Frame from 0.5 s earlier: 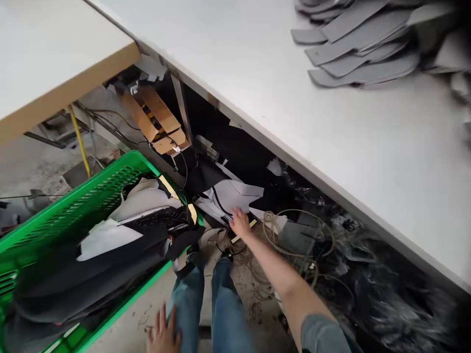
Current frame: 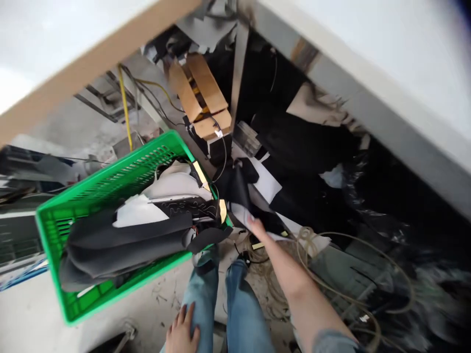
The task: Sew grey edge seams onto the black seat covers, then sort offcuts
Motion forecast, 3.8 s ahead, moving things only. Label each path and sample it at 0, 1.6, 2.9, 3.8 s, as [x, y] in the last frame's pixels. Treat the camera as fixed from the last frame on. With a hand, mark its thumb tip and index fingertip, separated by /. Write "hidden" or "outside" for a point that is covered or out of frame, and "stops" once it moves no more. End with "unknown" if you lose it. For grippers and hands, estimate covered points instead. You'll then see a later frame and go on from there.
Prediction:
left hand: [192, 330]/[191, 304] [90, 248]/[115, 239] outside/[439, 217] unknown

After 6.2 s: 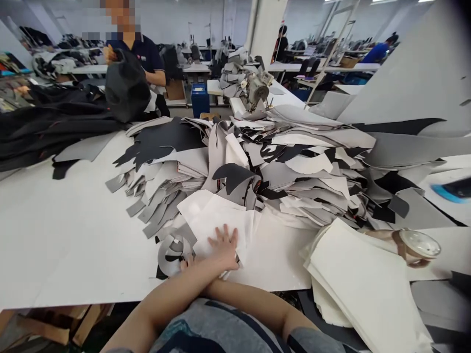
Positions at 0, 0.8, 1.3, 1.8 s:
stack of white, grey and black fabric pieces: [215, 224] [204, 234] [138, 240] [65, 247]
left hand: [238, 271]/[235, 230] [194, 279]/[202, 250] unknown
right hand: [180, 278]/[176, 268] [222, 241]/[214, 241] unknown

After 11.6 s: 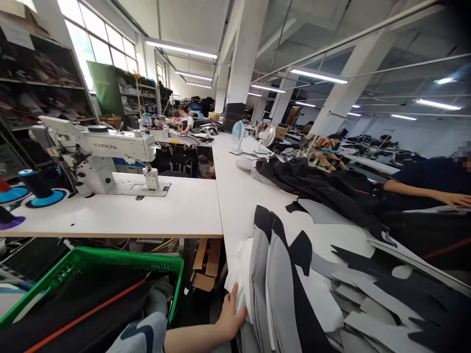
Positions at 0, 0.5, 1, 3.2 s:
stack of white, grey and black fabric pieces: hidden hidden [263, 291] [354, 344]
left hand: [241, 307]/[233, 284] [242, 314]/[237, 285] [241, 305]/[234, 282] outside

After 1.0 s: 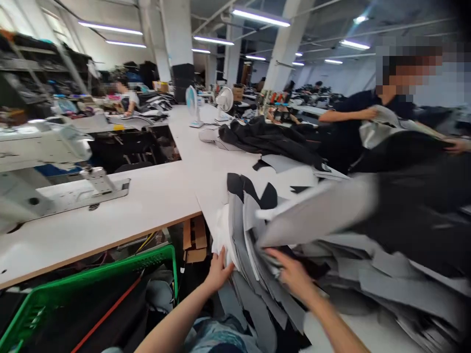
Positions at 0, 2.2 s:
stack of white, grey and black fabric pieces: [247, 245] [312, 253]
left hand: [231, 264]/[222, 249] outside

